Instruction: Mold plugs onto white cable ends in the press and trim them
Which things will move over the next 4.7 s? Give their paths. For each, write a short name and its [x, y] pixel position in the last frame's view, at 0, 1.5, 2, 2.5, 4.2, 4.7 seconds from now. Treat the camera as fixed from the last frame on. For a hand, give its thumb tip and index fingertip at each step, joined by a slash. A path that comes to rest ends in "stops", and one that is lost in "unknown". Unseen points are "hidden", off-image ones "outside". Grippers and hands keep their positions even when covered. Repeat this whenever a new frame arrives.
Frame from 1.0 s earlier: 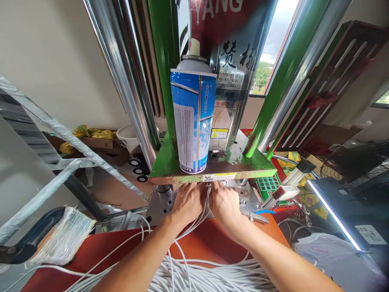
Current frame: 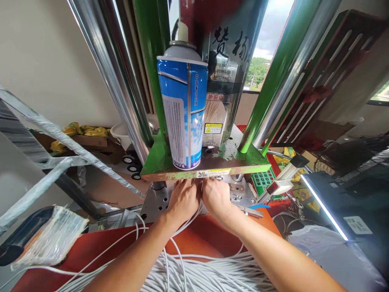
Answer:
blue-handled cutters: [255, 208] [255, 208] [255, 208] [255, 208] [253, 210] [259, 215]
small bunch of white cables: [198, 207] [201, 199] stops
left hand: [198, 188]/[203, 181] [200, 186]/[207, 173] unknown
right hand: [207, 185]/[205, 184] [210, 184]/[206, 171] unknown

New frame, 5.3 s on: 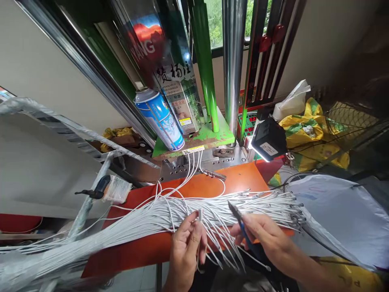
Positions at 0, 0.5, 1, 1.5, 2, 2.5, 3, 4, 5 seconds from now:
blue-handled cutters: [240, 221] [226, 230] [214, 232] [214, 230] [216, 231] [223, 235] [222, 241] [226, 243] [226, 246]
single white cable with plug: [200, 217] [199, 225] [199, 231] [199, 229] [202, 230] [204, 235] [205, 238] [209, 239] [210, 237]
left hand: [201, 224]/[202, 215] [197, 227]/[197, 218] [196, 233]/[195, 229] [195, 235]/[198, 230] [199, 235]/[201, 230] [199, 238]/[201, 234] [200, 241]/[200, 235] [204, 241]/[207, 239] [211, 238]/[214, 236]
right hand: [243, 213]/[238, 237] [226, 236]/[227, 255] [216, 240]/[219, 250] [217, 236]/[222, 248] [219, 236]/[225, 250] [226, 242]/[232, 255] [225, 247]/[230, 261] [229, 249]/[236, 262] [227, 253]/[241, 277]

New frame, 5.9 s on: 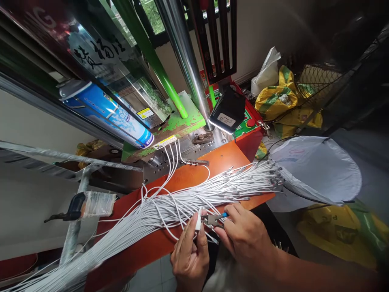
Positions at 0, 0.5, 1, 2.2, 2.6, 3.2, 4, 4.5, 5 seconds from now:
blue-handled cutters: [216, 219] [216, 219] [216, 216] [222, 153] [226, 159] stops
small bunch of white cables: [172, 157] [172, 157] [172, 157] [172, 157] [172, 157] [169, 148] [181, 177] [200, 181] [199, 191]
white plastic runner scrap: hidden hidden hidden hidden hidden hidden [176, 163] [195, 168] hidden
right hand: [220, 225]/[226, 234] [219, 224]/[230, 230] [218, 220]/[230, 224] [213, 156]/[221, 155] [179, 131]/[181, 128] [177, 127]/[178, 123] [217, 144]/[222, 149] [195, 160]/[194, 170] unknown

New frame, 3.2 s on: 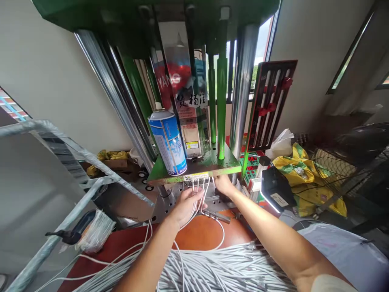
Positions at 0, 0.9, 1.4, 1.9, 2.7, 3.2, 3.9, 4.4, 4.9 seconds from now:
small bunch of white cables: [198, 193] [209, 236] [226, 249] [221, 263] [229, 272] [231, 272] [233, 272] [238, 258] [236, 242]
white plastic runner scrap: hidden [210, 218] [226, 231] hidden hidden hidden hidden hidden hidden
left hand: [205, 191]/[202, 192] [205, 252]/[210, 272] [218, 262]/[211, 286] [207, 248]/[213, 246] [209, 256]/[216, 251] [205, 269]/[214, 261] [208, 266]/[216, 259] [232, 256]/[242, 260] [245, 250]/[251, 265]
right hand: [206, 174]/[208, 170] [245, 205]/[248, 213] [230, 222]/[222, 231] unknown

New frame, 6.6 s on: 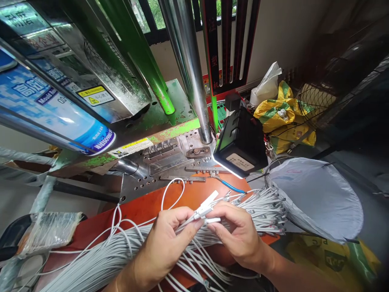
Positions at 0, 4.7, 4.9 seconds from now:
left hand: [205, 219]/[203, 231] [169, 232]/[162, 199] [188, 242]/[186, 213]
right hand: [210, 224]/[206, 222] [166, 235]/[164, 240] [182, 237]/[188, 241]

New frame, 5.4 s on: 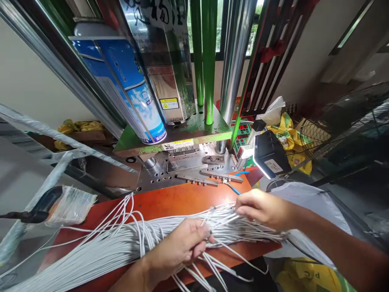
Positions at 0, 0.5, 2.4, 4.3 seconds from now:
small bunch of white cables with bare connectors: [208, 223] [209, 212] [193, 192] hidden
left hand: [214, 227]/[215, 246] [216, 213]/[216, 227] [196, 186]/[195, 193] unknown
right hand: [237, 216]/[244, 225] [233, 238]/[238, 249] [211, 188]/[212, 193] [212, 189]/[213, 195]

